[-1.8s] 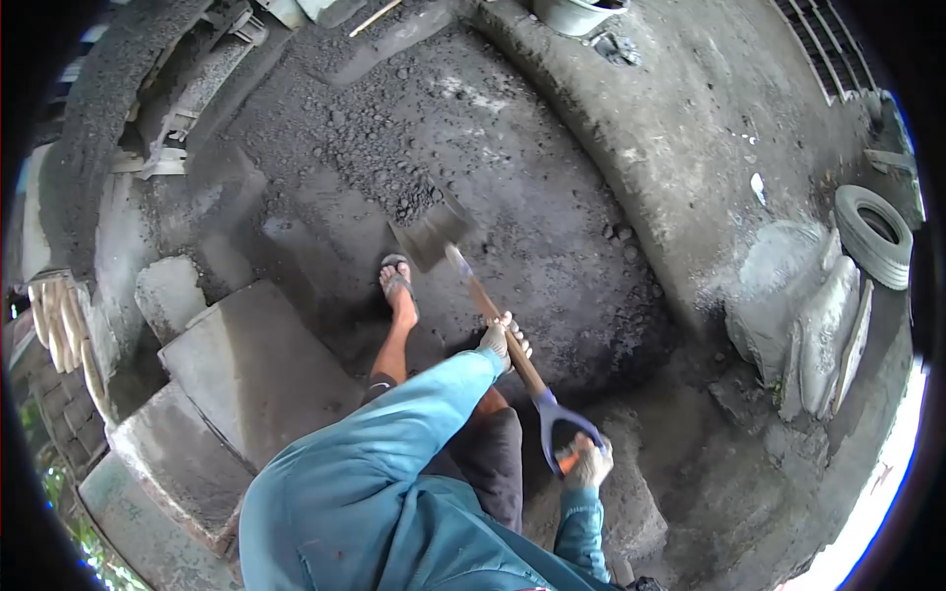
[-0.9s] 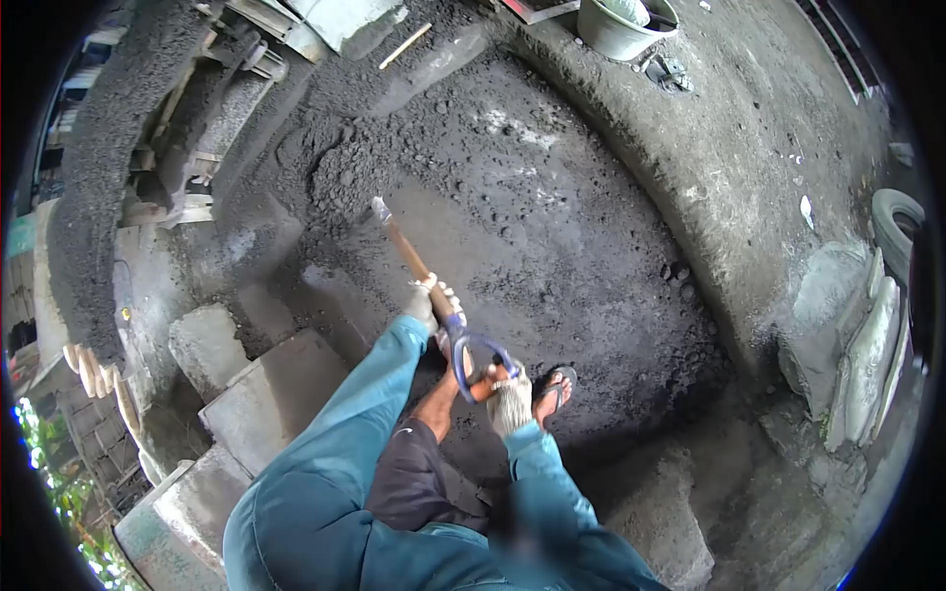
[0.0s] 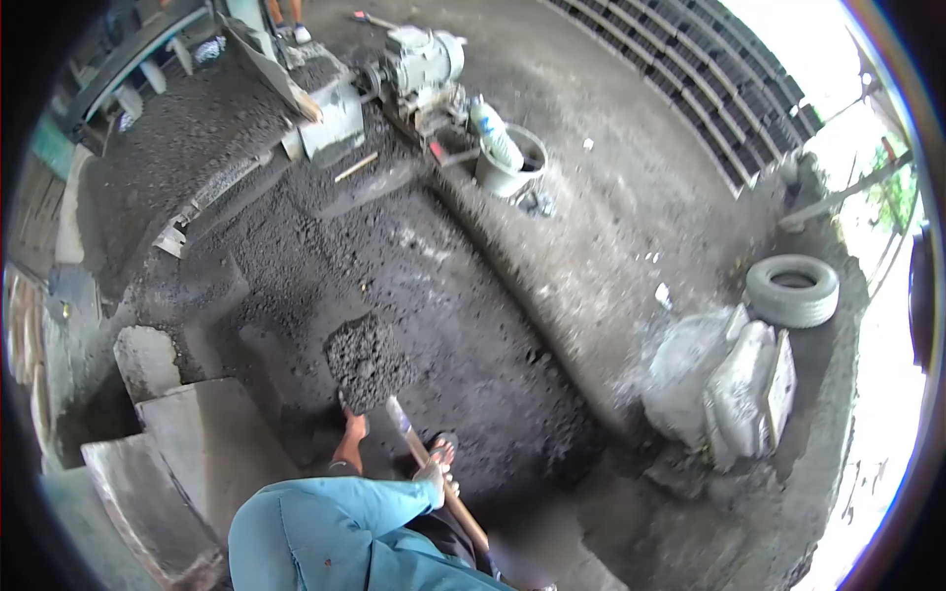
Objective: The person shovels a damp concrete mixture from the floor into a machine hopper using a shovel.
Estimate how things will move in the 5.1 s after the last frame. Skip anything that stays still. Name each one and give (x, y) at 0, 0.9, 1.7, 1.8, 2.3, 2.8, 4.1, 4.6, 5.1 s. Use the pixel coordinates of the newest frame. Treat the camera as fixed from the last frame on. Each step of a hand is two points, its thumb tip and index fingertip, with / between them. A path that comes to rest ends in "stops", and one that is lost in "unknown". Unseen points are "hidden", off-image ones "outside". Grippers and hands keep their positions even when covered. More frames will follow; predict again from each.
shovel with wooden shaft and blue D-handle: (421, 455) (176, 277) (419, 375) (428, 368) (360, 275) (326, 277) (427, 424) (190, 224) (228, 243)
left hand: (444, 464)/(444, 467) (168, 221)/(184, 228) (444, 384)/(446, 396) (448, 379)/(446, 384) (362, 276)/(361, 280) (322, 293)/(320, 310) (458, 433)/(465, 438) (207, 144)/(213, 164) (274, 265)/(288, 278)
right hand: (516, 546)/(513, 548) (318, 458)/(319, 451) (544, 495)/(548, 495) (523, 473)/(527, 476) (409, 302)/(411, 308) (360, 346)/(370, 337) (577, 525)/(572, 526) (450, 481)/(468, 456) (386, 354)/(384, 340)

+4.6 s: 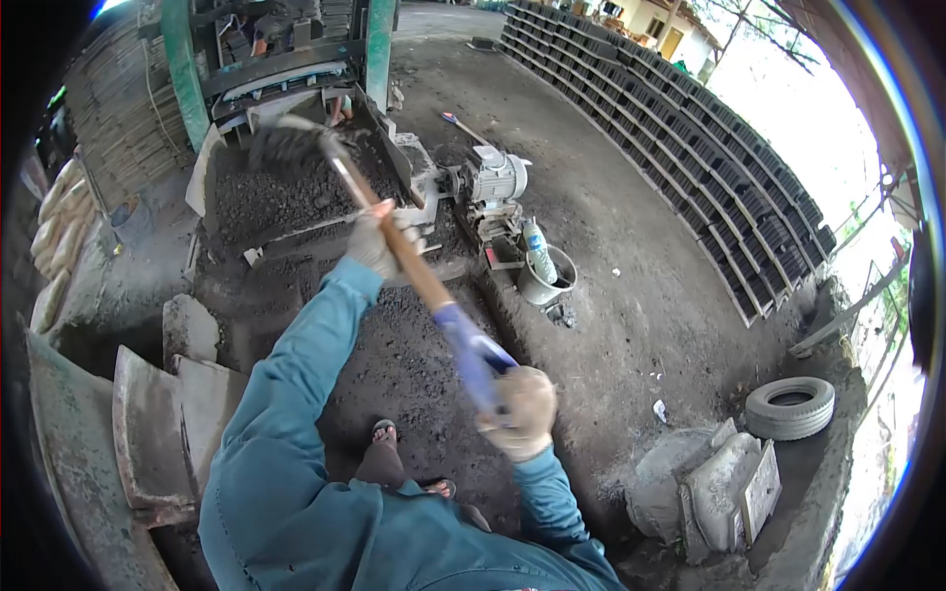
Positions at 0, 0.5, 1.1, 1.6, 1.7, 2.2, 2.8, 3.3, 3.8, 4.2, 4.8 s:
shovel with wooden shaft and blue D-handle: (393, 236) (335, 266) (338, 314) (380, 323) (380, 324) (382, 338) (305, 299) (327, 247) (374, 336) (354, 290) (326, 199)
left hand: (394, 201)/(396, 213) (366, 294)/(371, 308) (364, 315)/(360, 324) (366, 312)/(363, 321) (365, 314)/(362, 323) (359, 320)/(356, 329) (354, 321)/(354, 330) (350, 252)/(347, 252) (405, 328)/(401, 329) (364, 263)/(364, 267) (320, 160)/(318, 167)
right hand: (478, 407)/(494, 388) (433, 375)/(432, 368) (456, 261)/(454, 262) (438, 239)/(437, 242) (437, 245)/(436, 248) (435, 276)/(436, 279) (495, 284)/(497, 287) (457, 373)/(468, 364) (527, 485)/(532, 473) (525, 460)/(530, 458) (433, 321)/(432, 323)

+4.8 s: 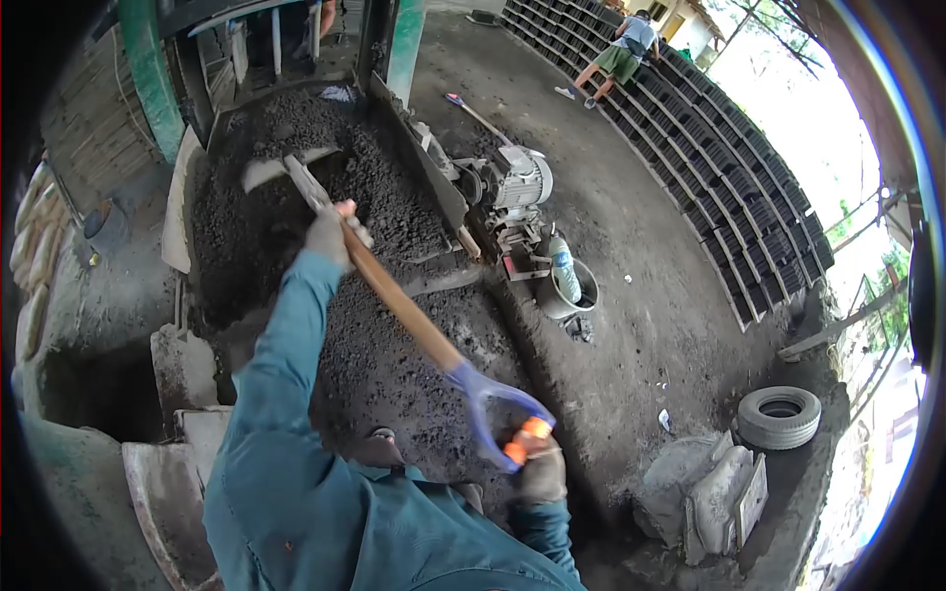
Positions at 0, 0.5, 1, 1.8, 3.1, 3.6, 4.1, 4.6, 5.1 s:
shovel with wooden shaft and blue D-handle: (372, 273) (505, 392) (399, 263) (557, 426) (464, 388) (407, 442) (352, 312) (407, 328) (388, 293)
left hand: (349, 201)/(347, 213) (542, 398)/(541, 401) (377, 190)/(377, 195) (464, 367)/(532, 361) (489, 442)/(491, 445) (404, 423)/(404, 429) (333, 299)/(332, 305) (407, 325)/(403, 326) (374, 280)/(375, 284)
right hand: (524, 432)/(520, 429) (640, 541)/(638, 541) (496, 417)/(496, 422) (866, 492)/(859, 450) (529, 501)/(533, 503) (530, 516)/(527, 521) (409, 315)/(409, 318) (478, 367)/(479, 368) (449, 307)/(447, 311)

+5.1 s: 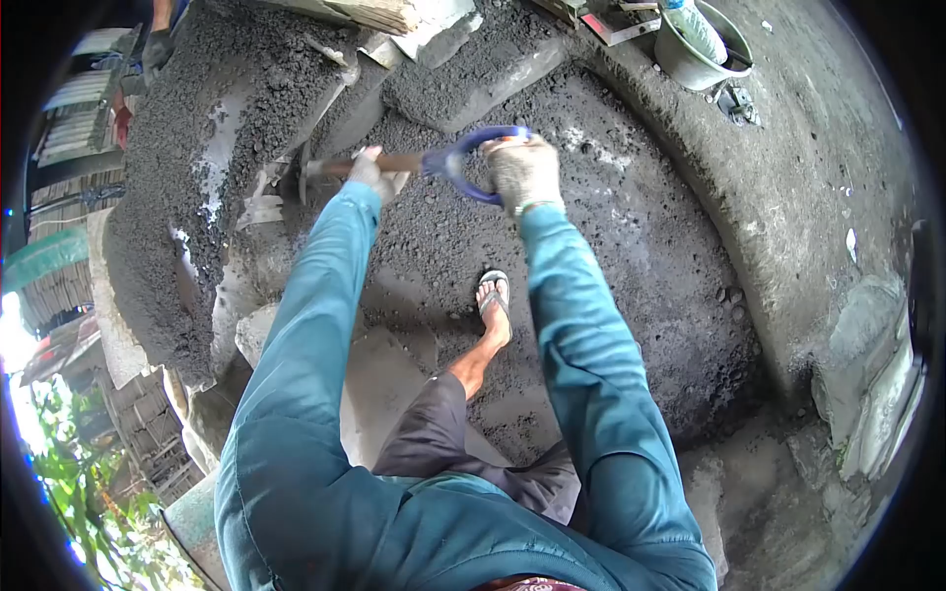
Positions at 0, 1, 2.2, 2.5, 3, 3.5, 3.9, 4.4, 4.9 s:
shovel with wooden shaft and blue D-handle: (392, 163) (376, 257) (463, 255) (510, 278) (556, 195) (550, 210) (472, 181) (535, 225) (629, 260)
left hand: (376, 148)/(384, 150) (371, 238)/(375, 242) (467, 234)/(472, 239) (507, 238)/(508, 244) (554, 170)/(553, 177) (559, 195)/(558, 201) (472, 155)/(471, 165) (538, 196)/(530, 207) (641, 253)/(639, 264)
right hand: (494, 142)/(498, 146) (483, 265)/(484, 271) (618, 294)/(618, 287) (596, 486)/(623, 445) (651, 320)/(645, 315) (666, 334)/(670, 313) (542, 261)/(559, 241) (623, 361)/(640, 331) (712, 387)/(709, 374)

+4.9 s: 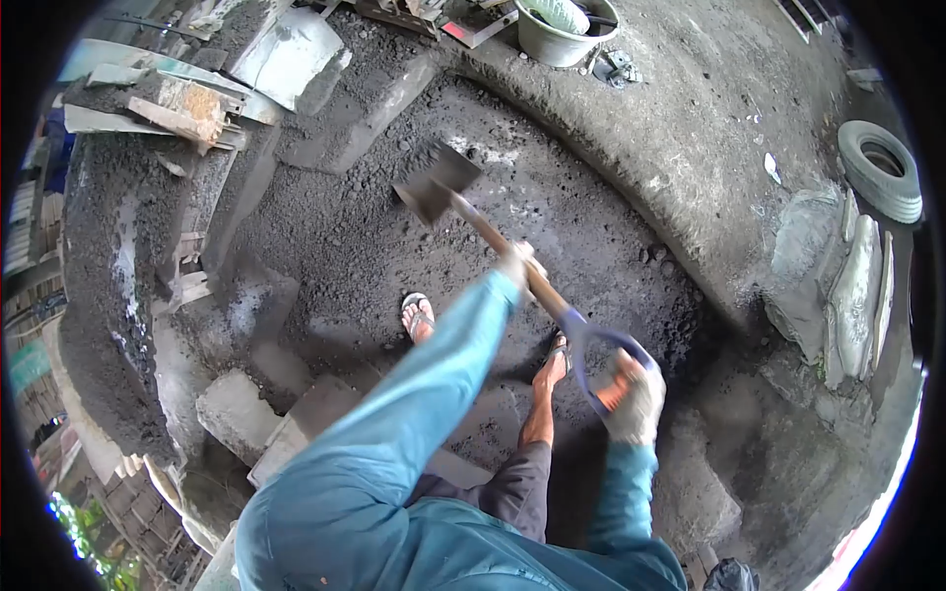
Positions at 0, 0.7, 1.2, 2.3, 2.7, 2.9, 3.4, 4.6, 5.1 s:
shovel with wooden shaft and blue D-handle: (510, 256) (634, 375) (492, 323) (446, 325) (522, 403) (550, 429) (495, 460) (352, 292) (363, 302)
left hand: (530, 243)/(531, 254) (649, 364)/(647, 367) (544, 336)/(566, 350) (455, 311)/(455, 315) (536, 396)/(548, 402) (584, 421)/(586, 423) (602, 493)/(600, 501) (372, 296)/(392, 300) (395, 370)/(414, 378)
right hand: (623, 357)/(618, 345) (737, 461)/(737, 448) (599, 366)/(596, 360) (541, 402)/(543, 402) (637, 484)/(637, 483) (652, 487)/(650, 486) (702, 485)/(699, 482) (425, 333)/(421, 343) (457, 364)/(456, 363)

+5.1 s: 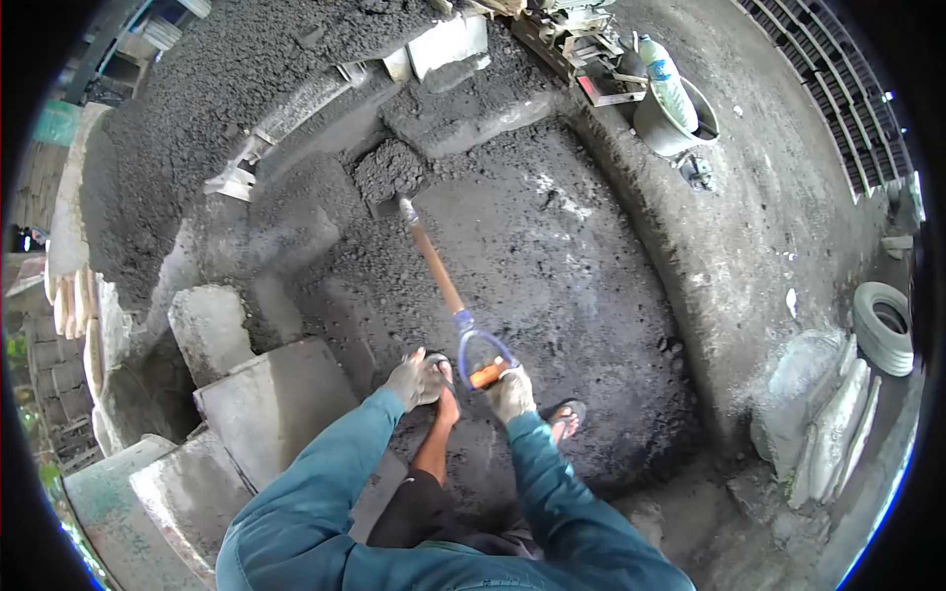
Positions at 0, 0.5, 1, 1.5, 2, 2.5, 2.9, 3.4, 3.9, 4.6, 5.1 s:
shovel with wooden shaft and blue D-handle: (433, 263) (530, 409) (490, 434) (537, 474) (441, 339) (512, 476) (428, 449) (467, 408) (369, 308) (422, 333) (520, 472)
left hand: (421, 348)/(436, 365) (553, 417)/(552, 425) (568, 470)/(564, 482) (560, 476)/(558, 482) (453, 322)/(458, 332) (518, 452)/(519, 458) (469, 491)/(473, 503) (489, 409)/(487, 413) (375, 338)/(390, 355) (427, 336)/(437, 347) (523, 461)/(533, 472)
right hand: (499, 360)/(496, 360) (618, 535)/(618, 533) (646, 527)/(641, 524) (611, 580)/(616, 575) (520, 413)/(528, 409) (607, 541)/(609, 532) (635, 542)/(631, 536) (534, 523)/(536, 507) (394, 392)/(404, 381) (481, 435)/(480, 433) (591, 539)/(586, 538)

